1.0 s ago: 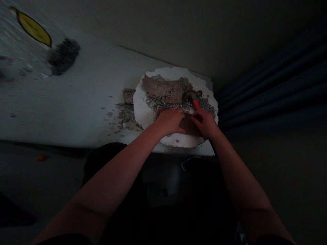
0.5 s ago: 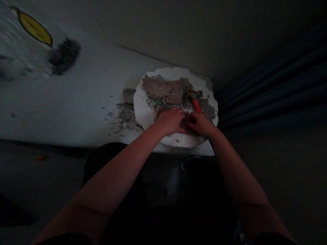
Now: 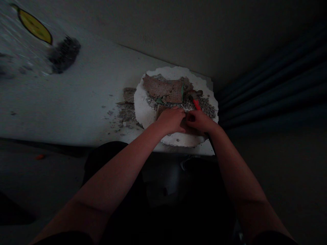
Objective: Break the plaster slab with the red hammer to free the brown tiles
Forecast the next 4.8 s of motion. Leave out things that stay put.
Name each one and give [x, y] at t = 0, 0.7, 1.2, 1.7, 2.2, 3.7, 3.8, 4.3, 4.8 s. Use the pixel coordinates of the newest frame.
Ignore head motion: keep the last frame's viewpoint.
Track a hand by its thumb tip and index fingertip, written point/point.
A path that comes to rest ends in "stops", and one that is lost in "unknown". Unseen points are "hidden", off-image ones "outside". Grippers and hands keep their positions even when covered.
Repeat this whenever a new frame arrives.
left hand: [184, 130]/[184, 121] [184, 130]/[184, 121] [184, 130]/[184, 121] [184, 130]/[184, 121] [184, 130]/[184, 121] [184, 130]/[182, 121] [184, 130]/[183, 121] [186, 128]/[183, 121] [187, 121]/[186, 120]
right hand: [187, 123]/[188, 122] [190, 121]/[188, 122] [189, 123]/[188, 122] [188, 122]/[187, 122] [188, 122]/[188, 122] [188, 122]/[186, 123] [188, 122]/[186, 122] [194, 122]/[191, 119] [191, 132]/[190, 127]

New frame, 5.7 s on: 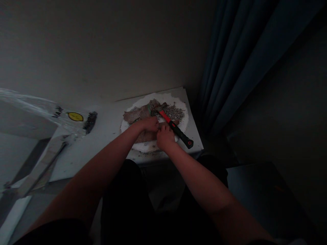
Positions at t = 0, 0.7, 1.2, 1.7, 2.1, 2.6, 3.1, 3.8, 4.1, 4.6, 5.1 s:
small gray plaster chip: hidden hidden hidden hidden hidden hidden [155, 116] [126, 147] hidden hidden hidden
left hand: [157, 129]/[154, 131] [157, 130]/[154, 132] [156, 129]/[156, 131] [156, 129]/[156, 129] [156, 130]/[156, 129] [155, 129]/[155, 129] [153, 119]/[154, 120] [125, 148]/[125, 150] [138, 132]/[139, 129] [154, 132]/[155, 132] [155, 132]/[155, 132]

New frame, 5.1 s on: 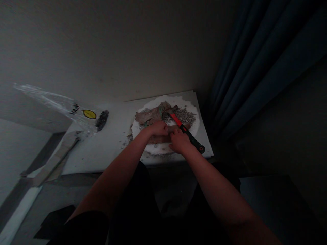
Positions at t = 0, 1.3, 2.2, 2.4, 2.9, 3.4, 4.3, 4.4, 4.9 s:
small gray plaster chip: hidden hidden hidden hidden [147, 121] [136, 149] hidden hidden hidden
left hand: [166, 134]/[165, 134] [166, 134]/[165, 134] [165, 135]/[165, 134] [165, 134]/[165, 133] [149, 123]/[149, 123] [134, 150]/[135, 152] [164, 135]/[164, 134] stops

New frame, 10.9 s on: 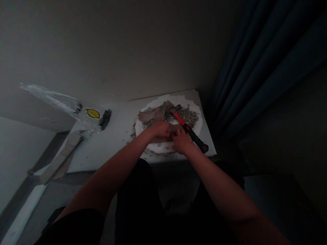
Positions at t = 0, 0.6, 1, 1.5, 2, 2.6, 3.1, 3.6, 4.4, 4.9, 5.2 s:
right hand: [174, 145]/[172, 135] [173, 141]/[172, 135] [169, 132]/[167, 131] [170, 133]/[169, 132] [168, 146]/[171, 146] [169, 142]/[175, 144] stops

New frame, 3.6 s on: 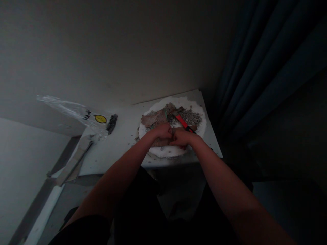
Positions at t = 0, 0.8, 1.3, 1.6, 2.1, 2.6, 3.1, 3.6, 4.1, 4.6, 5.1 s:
left hand: [171, 138]/[169, 138] [170, 136]/[172, 133] [171, 137]/[173, 132] [170, 137]/[173, 132] [169, 137]/[171, 136] [170, 137]/[170, 136] [169, 134]/[169, 136] [170, 134]/[168, 136] [170, 135]/[168, 136] [168, 134]/[169, 134] [169, 137]/[171, 136]

